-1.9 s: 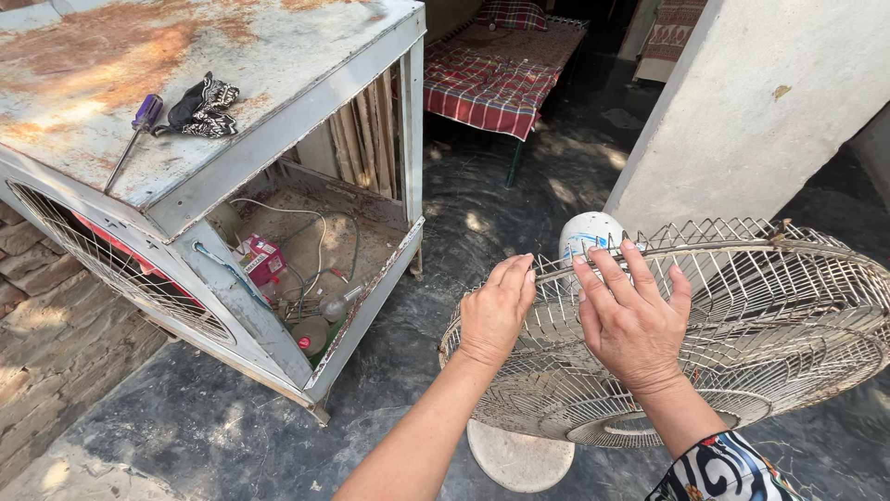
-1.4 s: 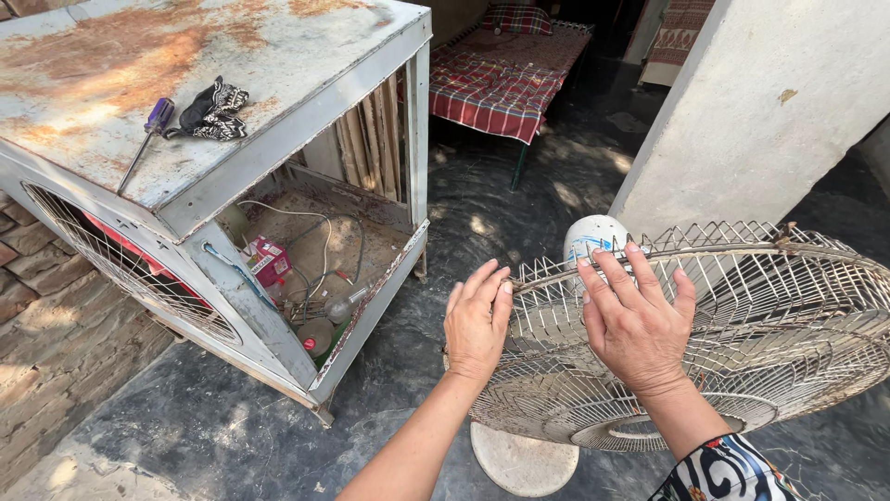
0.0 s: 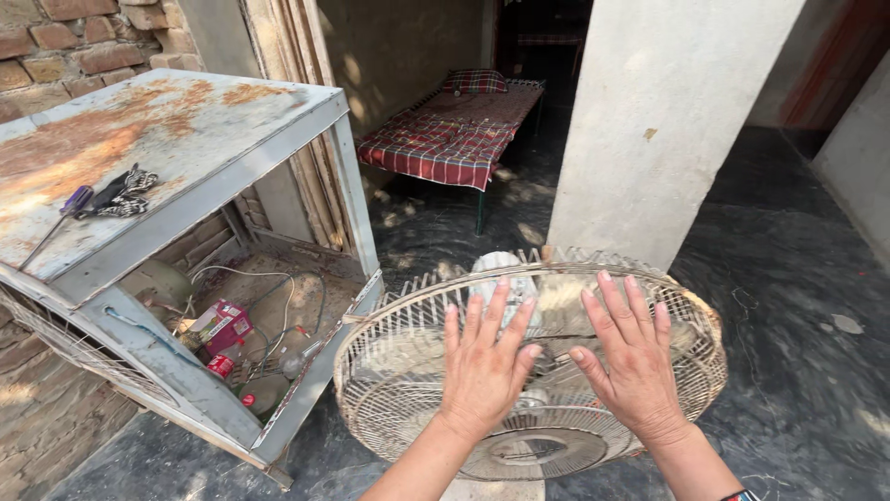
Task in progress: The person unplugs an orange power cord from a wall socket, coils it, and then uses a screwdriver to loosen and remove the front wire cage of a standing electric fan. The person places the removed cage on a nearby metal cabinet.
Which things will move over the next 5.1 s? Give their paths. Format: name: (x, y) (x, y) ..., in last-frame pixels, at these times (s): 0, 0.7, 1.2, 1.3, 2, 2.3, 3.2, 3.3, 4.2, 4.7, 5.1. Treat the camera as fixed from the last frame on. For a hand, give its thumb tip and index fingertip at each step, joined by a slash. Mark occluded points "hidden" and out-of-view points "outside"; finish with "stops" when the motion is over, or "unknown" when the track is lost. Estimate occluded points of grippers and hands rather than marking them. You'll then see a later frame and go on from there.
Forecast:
left hand: (531, 345)/(523, 299) (523, 344)/(513, 301) (521, 347)/(510, 305) (522, 347)/(509, 306) (682, 327)/(668, 290) (671, 316)/(658, 285) (657, 316)/(651, 286) (658, 316)/(652, 286) stops
right hand: (570, 350)/(587, 292) (581, 363)/(600, 302) (579, 366)/(598, 305) (582, 367)/(598, 306) (708, 348)/(703, 308) (700, 333)/(693, 310) (687, 332)/(682, 315) (687, 332)/(681, 315) (676, 310)/(678, 328) (698, 326)/(689, 296) (690, 331)/(669, 302)

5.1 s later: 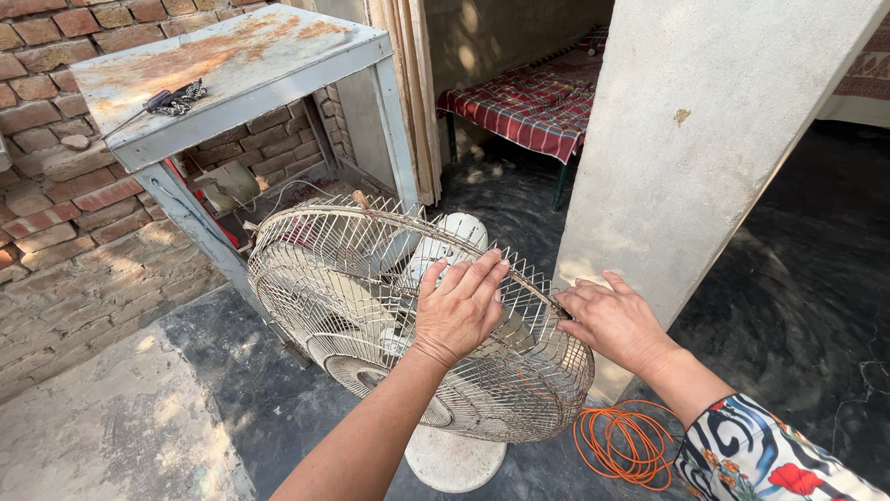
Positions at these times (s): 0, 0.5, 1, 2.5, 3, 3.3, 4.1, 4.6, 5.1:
left hand: (494, 294)/(500, 261) (493, 298)/(501, 263) (492, 298)/(499, 264) (516, 301)/(517, 276) (524, 303)/(527, 276) (528, 299)/(531, 272) (542, 310)/(544, 290) (593, 374)/(599, 345) (606, 360)/(607, 343)
right hand: (559, 330)/(559, 297) (562, 329)/(567, 311) (561, 334)/(558, 308) (576, 325)/(563, 338) (574, 328)/(568, 339) (577, 328)/(570, 339) (654, 381)/(629, 388) (614, 387)/(598, 401) (583, 378)/(580, 405)

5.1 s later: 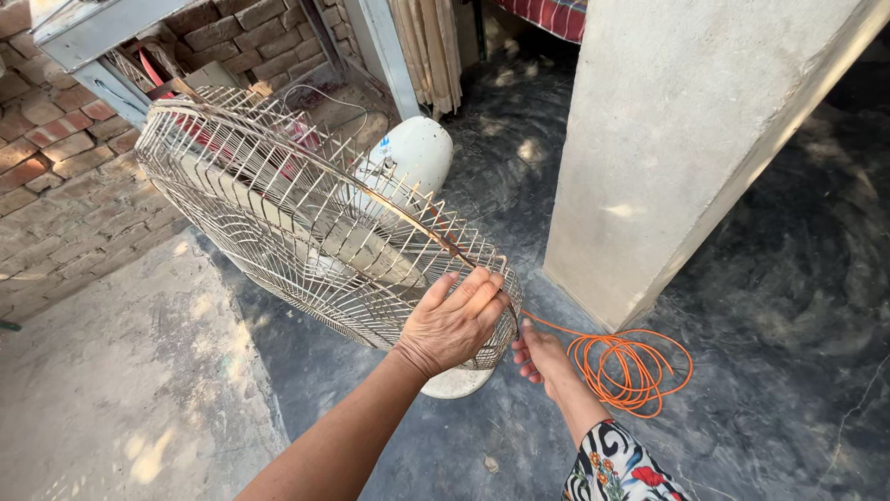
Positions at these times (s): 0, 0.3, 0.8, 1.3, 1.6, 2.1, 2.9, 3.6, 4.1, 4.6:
left hand: (494, 312)/(502, 292) (494, 310)/(500, 291) (495, 313)/(500, 295) (496, 318)/(504, 297) (495, 326)/(497, 307) (478, 351)/(485, 328) (184, 365)/(201, 330) (38, 360)/(46, 324) (31, 298)/(44, 266) (43, 225)/(54, 198)
right hand: (526, 321)/(517, 349) (519, 316)/(517, 346) (519, 320)/(519, 347) (582, 303)/(586, 317) (625, 329)/(628, 358) (569, 316)/(570, 351) (276, 294)/(293, 215) (277, 281)/(301, 211) unknown

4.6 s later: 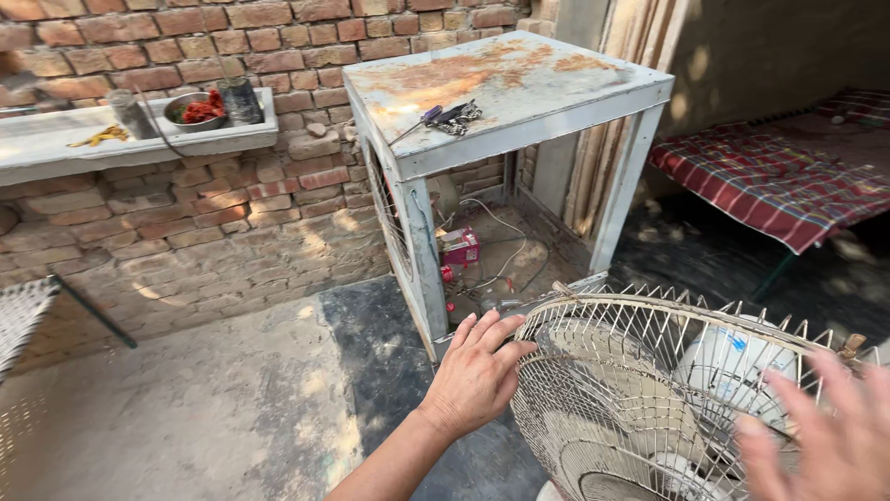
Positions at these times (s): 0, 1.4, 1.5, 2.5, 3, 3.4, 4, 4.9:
left hand: (511, 370)/(530, 345) (487, 345)/(505, 333) (482, 349)/(498, 334) (532, 358)/(536, 350) (540, 359)/(547, 356) (533, 364)/(542, 365) (503, 351)/(511, 351) (435, 214)/(443, 212)

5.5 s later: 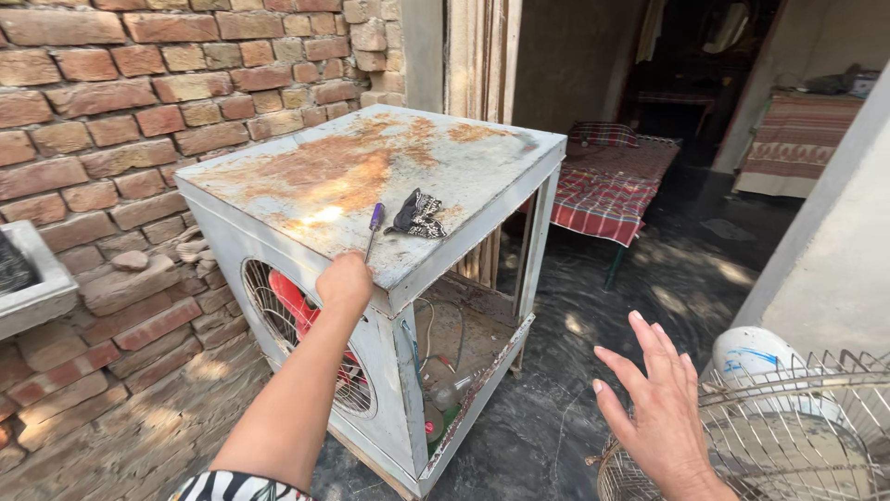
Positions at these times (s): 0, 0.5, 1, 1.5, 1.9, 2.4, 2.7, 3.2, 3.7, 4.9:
purple-handled screwdriver: (373, 232) (368, 235) (415, 209) outside outside outside outside outside outside outside
left hand: (370, 270)/(358, 264) (354, 261)/(347, 262) (364, 241)/(357, 246) outside/(819, 497) outside outside outside outside outside outside
right hand: (598, 391)/(601, 353) (599, 373)/(604, 333) (669, 416)/(683, 366) outside outside outside outside outside outside outside

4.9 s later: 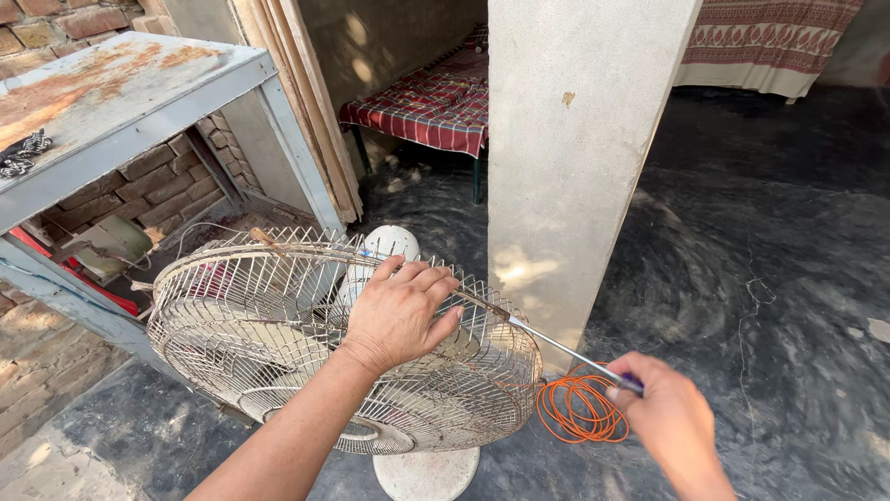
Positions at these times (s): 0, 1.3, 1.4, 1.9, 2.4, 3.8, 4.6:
purple-handled screwdriver: (578, 356) (573, 355) (578, 353) (548, 363) (584, 335) (534, 321) (477, 328)
left hand: (458, 311)/(449, 279) (456, 309)/(451, 278) (457, 308)/(451, 279) (457, 309)/(452, 279) (454, 312)/(452, 282) (448, 312)/(442, 294) (414, 339)/(410, 300)
right hand: (614, 392)/(615, 376) (596, 382)/(597, 364) (603, 380)/(604, 363) (555, 393)/(558, 382) (615, 353)/(614, 335) (518, 368)/(521, 347) (471, 348)/(473, 330)

